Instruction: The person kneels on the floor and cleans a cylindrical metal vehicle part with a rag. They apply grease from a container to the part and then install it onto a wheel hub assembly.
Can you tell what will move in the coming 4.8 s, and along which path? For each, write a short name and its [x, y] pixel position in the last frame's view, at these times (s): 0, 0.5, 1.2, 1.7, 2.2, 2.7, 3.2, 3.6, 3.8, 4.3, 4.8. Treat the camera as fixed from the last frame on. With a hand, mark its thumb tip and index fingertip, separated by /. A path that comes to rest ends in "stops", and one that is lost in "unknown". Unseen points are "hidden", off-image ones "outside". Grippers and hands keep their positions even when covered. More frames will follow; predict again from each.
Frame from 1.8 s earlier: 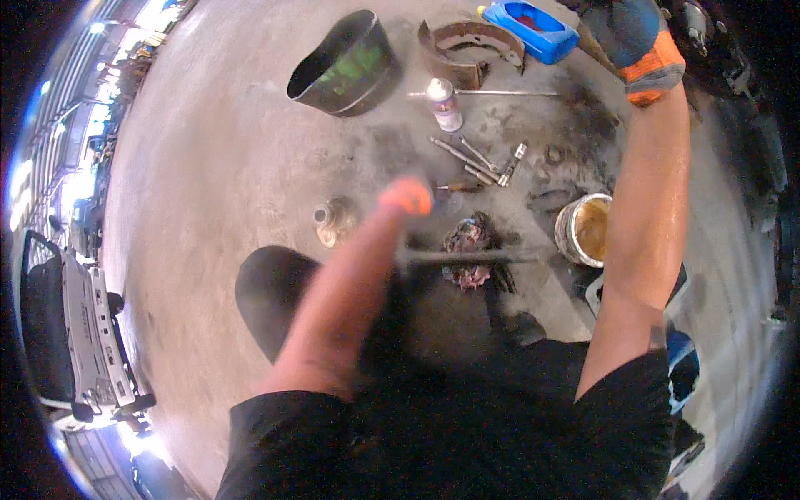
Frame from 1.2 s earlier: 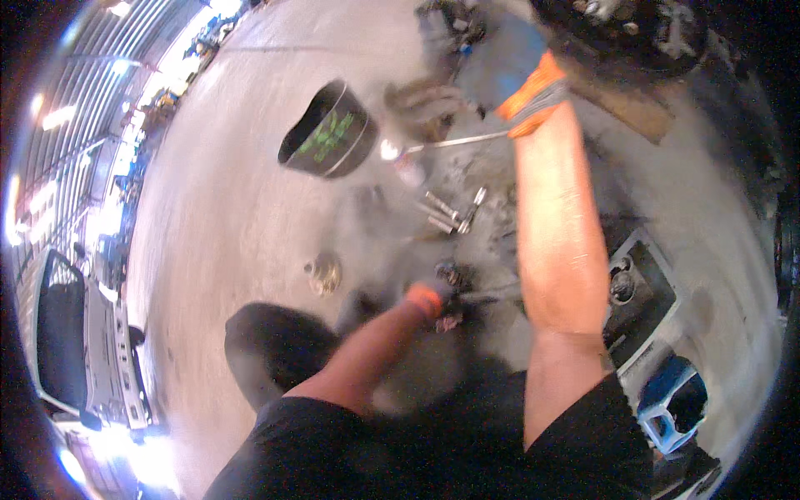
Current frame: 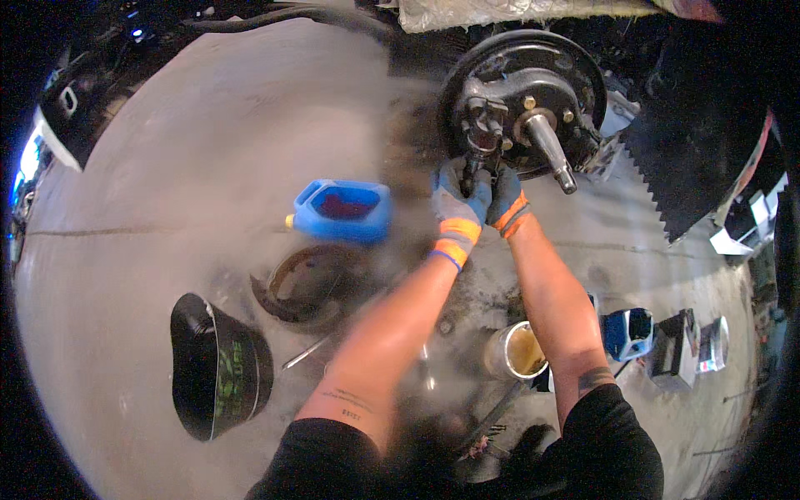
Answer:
dark cylindrical metal brake part: [478, 167] [493, 164] [457, 154] [480, 159] [479, 150] [475, 151] [479, 153] [478, 154] [475, 155] [476, 155] [461, 184]
left hand: [487, 174]/[471, 163] [477, 165]/[472, 155] [364, 147]/[366, 146] [359, 162]/[355, 161] [331, 168]/[332, 163] [364, 171]/[364, 169] [378, 173]/[385, 172] [387, 178]/[392, 178] [399, 182]/[401, 179] [402, 189]/[402, 185] [425, 193]/[431, 194]
right hand: [487, 160]/[470, 156] [496, 150]/[483, 145] [459, 140]/[443, 142] [470, 136]/[451, 135] [481, 135]/[462, 134] [482, 135]/[460, 138] [486, 135]/[460, 137] [481, 135]/[459, 129] [482, 138]/[460, 125] [478, 138]/[458, 137] [463, 176]/[454, 177]

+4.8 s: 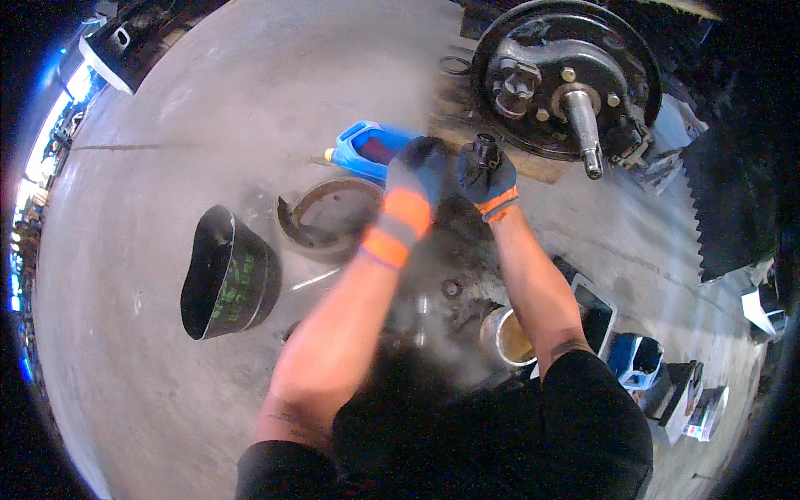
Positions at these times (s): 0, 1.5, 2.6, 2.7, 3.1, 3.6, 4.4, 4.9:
dark cylindrical metal brake part: [486, 150] [434, 176] [385, 143] [385, 141] [380, 143] [383, 149] hidden hidden
left hand: [442, 150]/[450, 153] [428, 151]/[447, 158] [364, 118]/[387, 125] [362, 116]/[387, 123] [366, 115]/[385, 125] [367, 121]/[384, 131] [385, 129]/[405, 136] [405, 129]/[421, 134]
right hand: [491, 142]/[480, 141] [524, 312]/[513, 313] [520, 162]/[490, 161] [523, 149]/[493, 146] [534, 130]/[497, 111] [530, 126]/[501, 94] [466, 124]/[459, 120] [530, 137]/[523, 141]

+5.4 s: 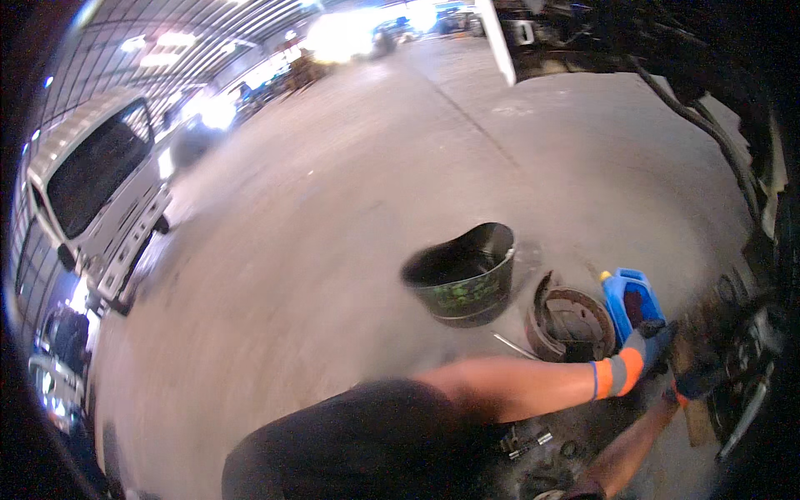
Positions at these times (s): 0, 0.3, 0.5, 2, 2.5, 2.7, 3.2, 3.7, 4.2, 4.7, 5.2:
dark cylindrical metal brake part: hidden hidden hidden hidden hidden hidden hidden [667, 351] [696, 382] [706, 374] [714, 374]
left hand: [668, 321]/[674, 329] [672, 324]/[678, 330] [673, 323]/[679, 332] [659, 334]/[667, 349] [686, 344]/[693, 371] [671, 334]/[682, 367] [687, 337]/[692, 363] [675, 305]/[693, 348] [684, 372]/[701, 370] [698, 383]/[714, 376] [709, 378]/[719, 360]
right hand: [715, 367]/[710, 369] [718, 357]/[712, 354] [721, 359]/[716, 354] [707, 356]/[704, 337] [727, 366]/[742, 365] [722, 388]/[738, 369] [718, 408]/[726, 375] [661, 378]/[684, 363] [694, 393]/[702, 379] [712, 370]/[720, 363] [717, 364]/[721, 361]

